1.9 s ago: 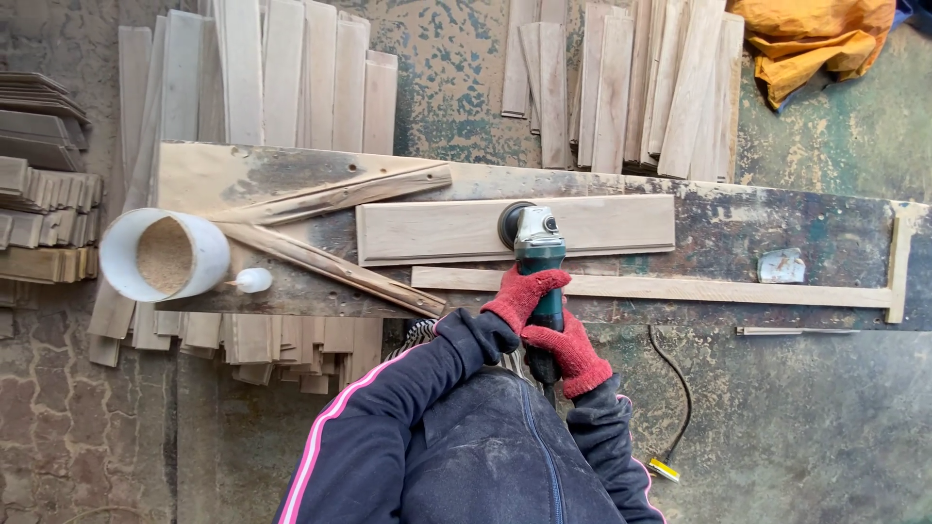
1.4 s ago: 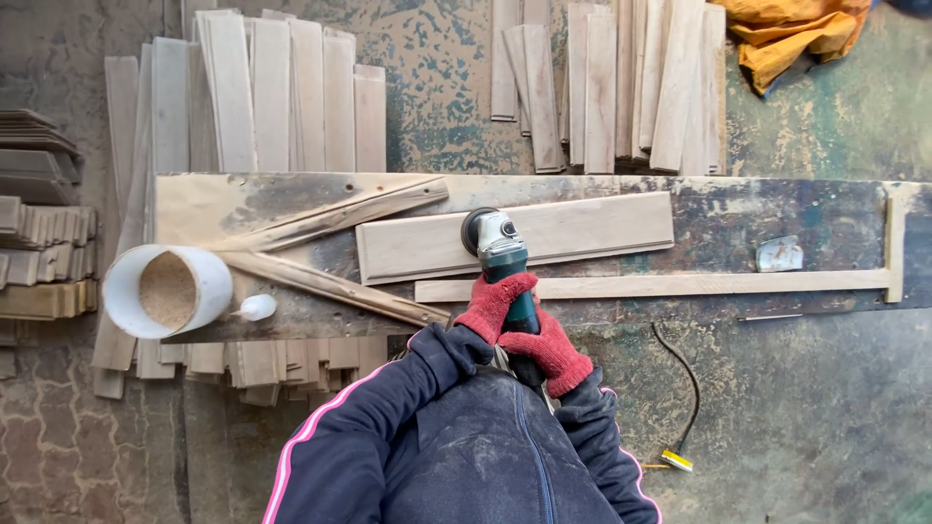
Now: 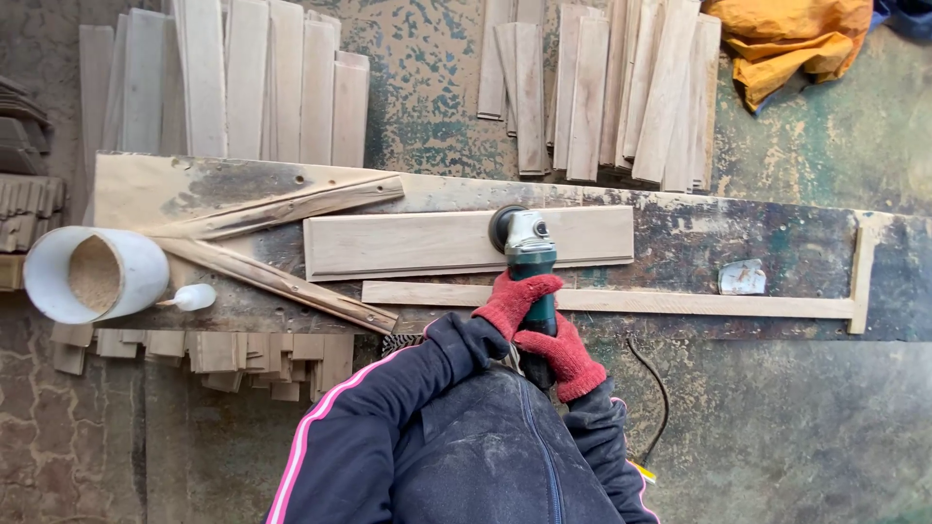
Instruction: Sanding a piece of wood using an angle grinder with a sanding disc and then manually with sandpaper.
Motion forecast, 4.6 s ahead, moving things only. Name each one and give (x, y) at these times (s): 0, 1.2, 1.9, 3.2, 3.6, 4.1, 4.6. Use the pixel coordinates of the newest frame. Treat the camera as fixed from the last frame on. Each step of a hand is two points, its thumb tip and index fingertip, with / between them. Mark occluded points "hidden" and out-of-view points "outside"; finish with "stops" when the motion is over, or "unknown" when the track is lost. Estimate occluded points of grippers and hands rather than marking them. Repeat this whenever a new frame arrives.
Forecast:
teal and silver angle grinder: (532, 268) (510, 276) (442, 272) (474, 265) (462, 273) (480, 264) (435, 269)
left hand: (559, 283)/(538, 272) (541, 294)/(524, 280) (484, 281)/(464, 275) (500, 275)/(485, 268) (497, 284)/(477, 280) (508, 275)/(490, 267) (478, 275)/(459, 270)
right hand: (509, 335)/(525, 323) (483, 345)/(500, 329) (437, 350)/(453, 326) (452, 340)/(470, 321) (445, 350)/(464, 327) (462, 339)/(479, 319) (424, 346)/(442, 321)

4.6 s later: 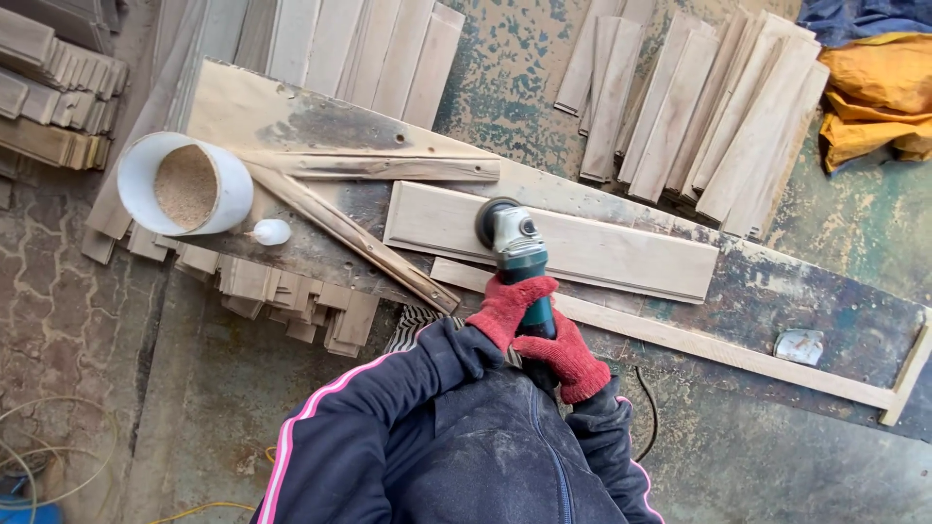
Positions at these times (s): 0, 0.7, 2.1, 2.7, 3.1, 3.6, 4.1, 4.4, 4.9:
teal and silver angle grinder: (523, 266) (633, 279) (608, 302) (552, 297) (471, 278) (565, 284) (741, 400) (778, 477) (766, 492)
left hand: (568, 285)/(537, 270) (669, 305)/(637, 282) (638, 333)/(612, 308) (575, 314)/(555, 295) (520, 291)/(488, 278) (588, 303)/(567, 287) (735, 430)/(722, 381) (564, 256)/(577, 191) (572, 250)/(573, 208)
right hand: (501, 345)/(518, 321) (584, 340)/(596, 333) (564, 360)/(578, 353) (518, 367)/(534, 350) (457, 357)/(474, 330) (532, 357)/(549, 343) (681, 429)/(688, 398) (716, 497)/(720, 448) (711, 508)/(714, 458)

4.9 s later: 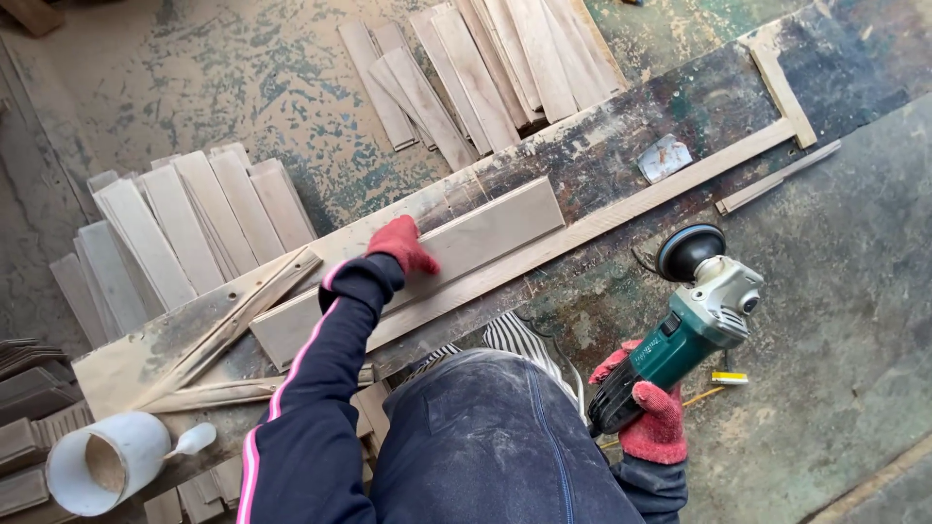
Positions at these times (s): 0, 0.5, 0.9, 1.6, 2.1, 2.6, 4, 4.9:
teal and silver angle grinder: (679, 341) (687, 340) (671, 327) (651, 310) (678, 308) (667, 307) (405, 330) (355, 355)
pale wooden plank with beveled edges: (415, 272) (398, 144) (375, 280) (434, 293) (420, 265) (414, 279) (430, 283) (430, 283)
left hand: (433, 270)/(413, 240) (405, 149)/(387, 142) (376, 291)/(377, 293) (419, 317)/(428, 332) (468, 276)/(440, 236) (446, 273)/(426, 236) (429, 337)/(432, 321) (374, 355)/(381, 338)
right hand: (640, 394)/(628, 345) (651, 396)/(638, 350) (649, 391)/(628, 341) (647, 380)/(619, 337) (662, 370)/(641, 329) (654, 368)/(632, 329) (395, 405)/(425, 372) (364, 429)/(388, 380)

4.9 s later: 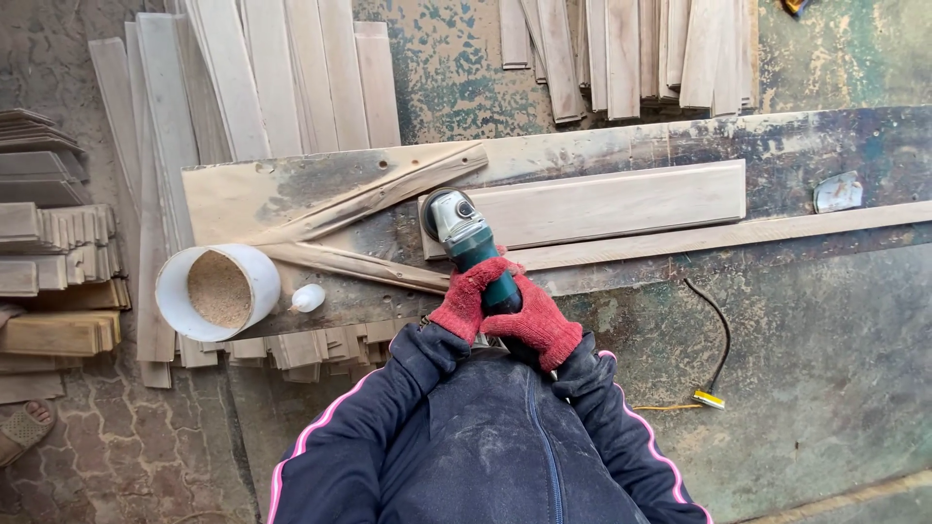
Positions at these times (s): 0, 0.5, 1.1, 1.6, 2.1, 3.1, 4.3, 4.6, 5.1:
teal and silver angle grinder: (475, 253) (527, 245) (509, 247) (492, 254) (521, 246) (490, 252) (459, 266) (447, 270) (537, 234)
left hand: (508, 260)/(503, 246) (561, 253)/(551, 242) (542, 246)/(530, 249) (535, 247)/(514, 254) (560, 250)/(542, 250) (522, 253)/(510, 252) (499, 263)/(480, 261) (485, 265)/(474, 263) (573, 243)/(559, 240)
right hand: (468, 330)/(490, 291) (511, 316)/(533, 287) (500, 316)/(520, 282) (492, 331)/(511, 294) (502, 318)/(526, 292) (479, 327)/(502, 298) (459, 346)/(480, 309) (452, 347)/(467, 308) (513, 302)/(538, 281)

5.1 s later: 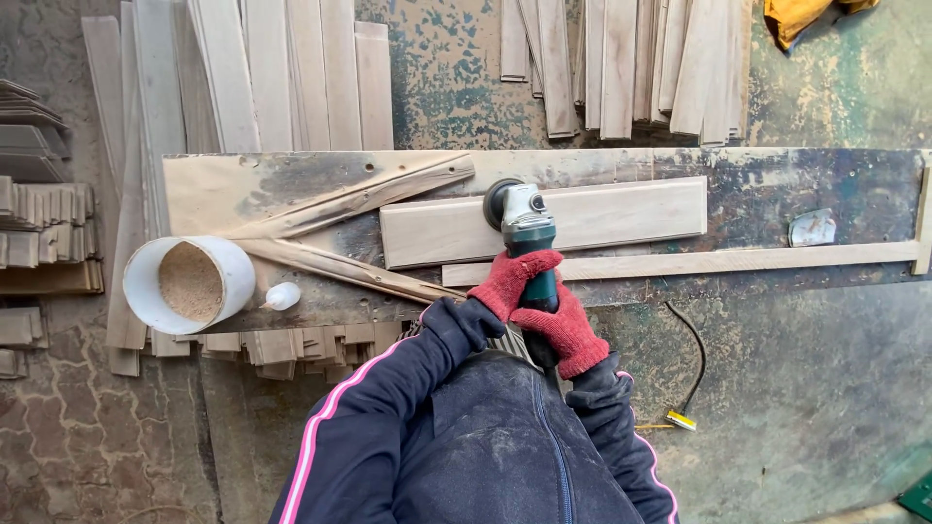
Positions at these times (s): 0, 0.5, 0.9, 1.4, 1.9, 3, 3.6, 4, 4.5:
teal and silver angle grinder: (530, 246) (484, 265) (500, 262) (515, 257) (541, 260) (451, 263) (534, 250) (470, 258) (432, 264)
left hand: (565, 257)/(551, 253) (516, 270)/(505, 265) (534, 272)/(522, 264) (547, 273)/(536, 264) (567, 275)/(556, 268) (479, 265)/(478, 256) (566, 262)/(550, 255) (509, 258)/(498, 252) (464, 256)/(460, 253)
right hand: (502, 311)/(527, 292) (469, 337)/(492, 307) (479, 334)/(499, 311) (487, 327)/(510, 307) (507, 326)/(532, 312) (450, 342)/(471, 308) (509, 318)/(532, 309) (459, 332)/(481, 310) (432, 342)/(454, 313)

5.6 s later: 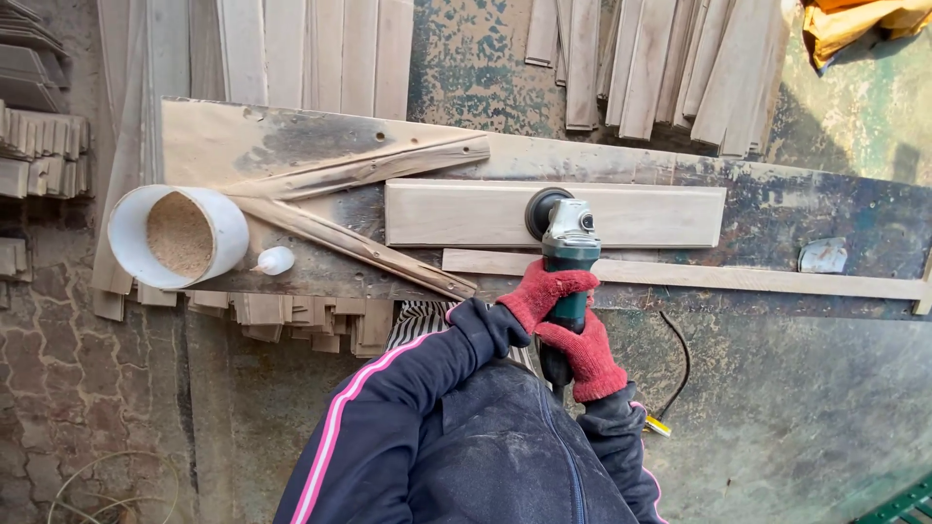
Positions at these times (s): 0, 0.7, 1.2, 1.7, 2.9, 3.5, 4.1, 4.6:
teal and silver angle grinder: (568, 261) (480, 278) (460, 273) (544, 278) (507, 279) (452, 250) (519, 249) (527, 272)
left hand: (596, 280)/(584, 270) (514, 289)/(501, 270) (494, 275)/(486, 263) (574, 299)/(561, 284) (541, 297)/(530, 277) (485, 254)/(475, 245) (549, 265)/(540, 254) (557, 291)/(547, 276)
right hand: (528, 327)/(554, 318) (464, 357)/(491, 333) (452, 352)/(478, 323) (509, 345)/(535, 329) (486, 355)/(509, 334) (433, 332)/(461, 306) (485, 319)/(510, 307) (493, 343)/(515, 328)

